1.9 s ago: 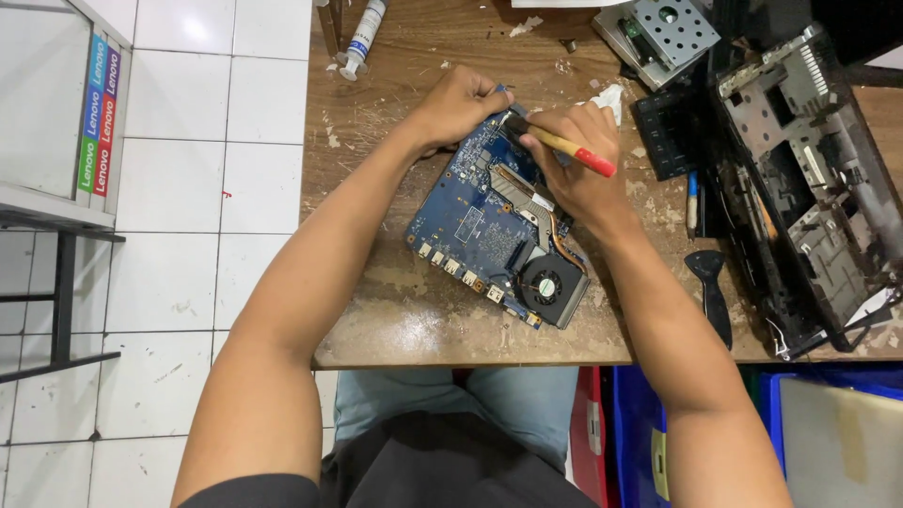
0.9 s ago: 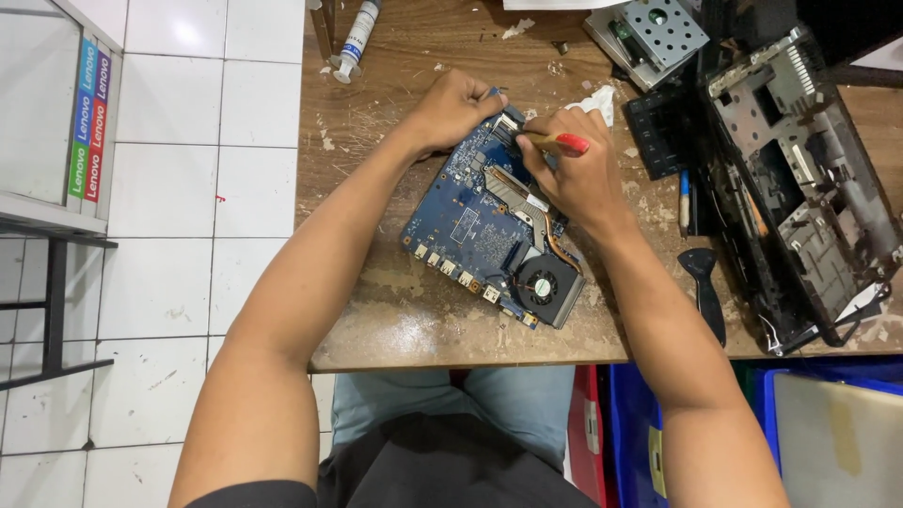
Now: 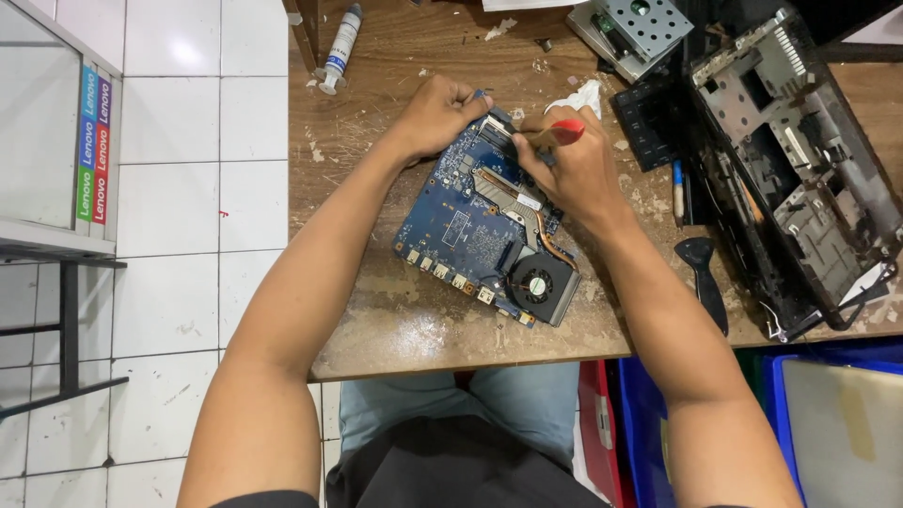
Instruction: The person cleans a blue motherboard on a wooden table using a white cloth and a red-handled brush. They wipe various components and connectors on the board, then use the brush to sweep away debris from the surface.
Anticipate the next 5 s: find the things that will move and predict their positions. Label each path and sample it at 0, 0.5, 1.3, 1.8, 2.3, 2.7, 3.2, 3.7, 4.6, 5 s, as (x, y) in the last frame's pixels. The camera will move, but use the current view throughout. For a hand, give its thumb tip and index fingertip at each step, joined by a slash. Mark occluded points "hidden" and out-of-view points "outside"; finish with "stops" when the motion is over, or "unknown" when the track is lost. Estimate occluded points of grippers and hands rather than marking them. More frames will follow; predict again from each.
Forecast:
wooden brush with red handle tip: (547, 137) (564, 126) (572, 134) (559, 147) (567, 139) (568, 138) (564, 146) (567, 146) (534, 156) (575, 135)
right hand: (511, 140)/(524, 139) (532, 131)/(531, 132) (529, 144)/(531, 142) (515, 156)/(519, 156) (522, 149)/(520, 141) (526, 149)/(525, 149) (521, 148)/(524, 145) (524, 153)/(527, 158) (494, 153)/(496, 143) (533, 145)/(535, 146)

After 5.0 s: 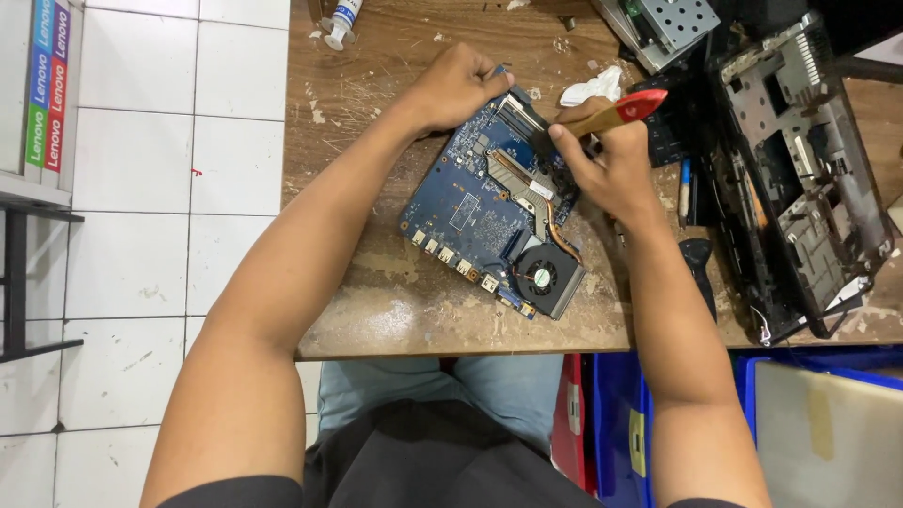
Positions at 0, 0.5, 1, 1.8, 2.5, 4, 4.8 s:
wooden brush with red handle tip: (598, 121) (628, 105) (614, 110) (620, 108) (616, 93) (631, 85) (644, 91)
left hand: (515, 79)/(478, 97) (512, 83)/(473, 97) (512, 83)/(481, 103) (510, 82)/(476, 99) (508, 81)/(492, 109) (502, 82)/(477, 105) (508, 83)/(490, 108)
right hand: (554, 127)/(554, 129) (580, 117)/(578, 122) (575, 132)/(578, 137) (592, 124)/(610, 141) (595, 123)/(602, 139) (606, 107)/(607, 128) (611, 105)/(614, 112)

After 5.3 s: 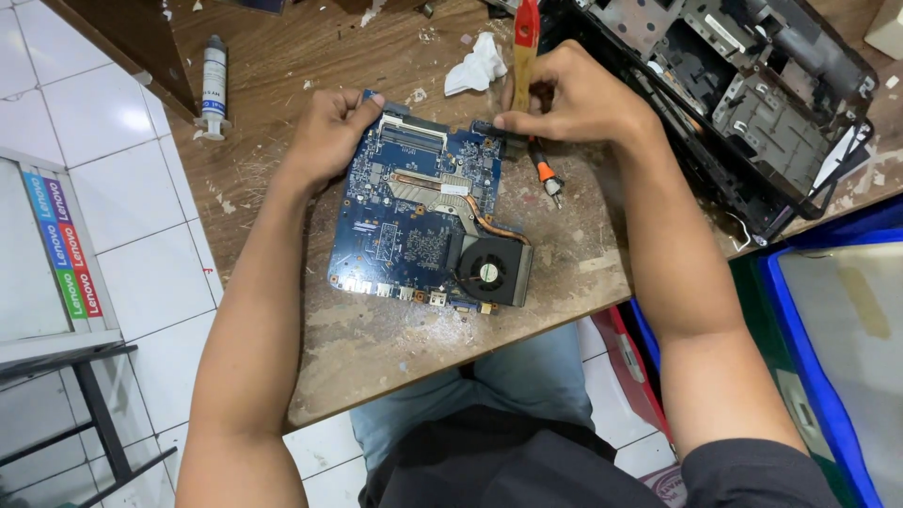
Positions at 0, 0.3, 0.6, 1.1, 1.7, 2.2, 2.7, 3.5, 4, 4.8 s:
blue laptop motherboard: (423, 207) (424, 208) (424, 209) (425, 208) (422, 210) (422, 208) (405, 201) (360, 252) (354, 216) (368, 195)
wooden brush with red handle tip: (522, 73) (516, 76) (516, 85) (519, 83) (517, 96) (609, 2) outside (558, 36) (512, 78) (496, 97)
left hand: (385, 101)/(372, 134) (383, 102)/(358, 133) (383, 102)/(353, 133) (384, 102)/(360, 133) (382, 99)/(358, 132) (362, 71)/(345, 118) (291, 67)/(317, 110) (222, 138)/(295, 145) (223, 81)/(319, 105) (269, 70)/(359, 106)
right hand: (496, 125)/(503, 119) (500, 122)/(502, 118) (500, 131)/(513, 126) (499, 130)/(538, 128) (499, 144)/(526, 135) outside/(577, 12) outside/(579, 15) (509, 60)/(510, 68) (468, 105)/(466, 101) (467, 131)/(466, 128)

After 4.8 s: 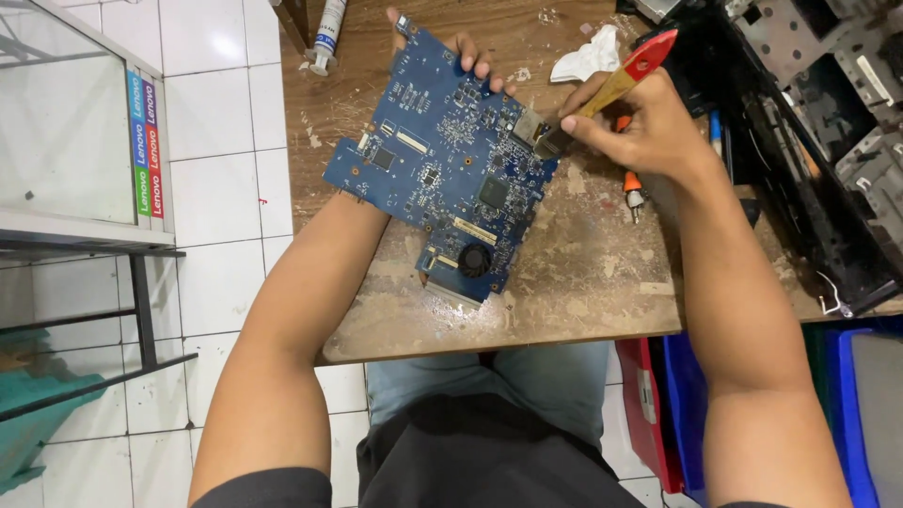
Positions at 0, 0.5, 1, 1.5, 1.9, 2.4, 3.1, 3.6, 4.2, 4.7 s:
wooden brush with red handle tip: (607, 93) (615, 78) (626, 71) (571, 127) (570, 128) (561, 133) (559, 142) (514, 215) (511, 222) (496, 221)
left hand: (389, 17)/(466, 71) (399, 27)/(462, 69) (398, 29)/(463, 72) (396, 34)/(463, 72) (393, 36)/(461, 72) (393, 37)/(458, 73) (391, 45)/(459, 73) (419, 74)/(457, 73) (424, 58)/(455, 70) (447, 57)/(460, 68)
right hand: (566, 121)/(565, 118) (574, 94)/(576, 92) (578, 83)/(582, 79) (526, 159)/(524, 146) (525, 158)/(525, 148) (520, 165)/(517, 157) (521, 174)/(521, 171) (480, 240)/(472, 236) (477, 257)/(471, 250) (463, 255)/(453, 240)

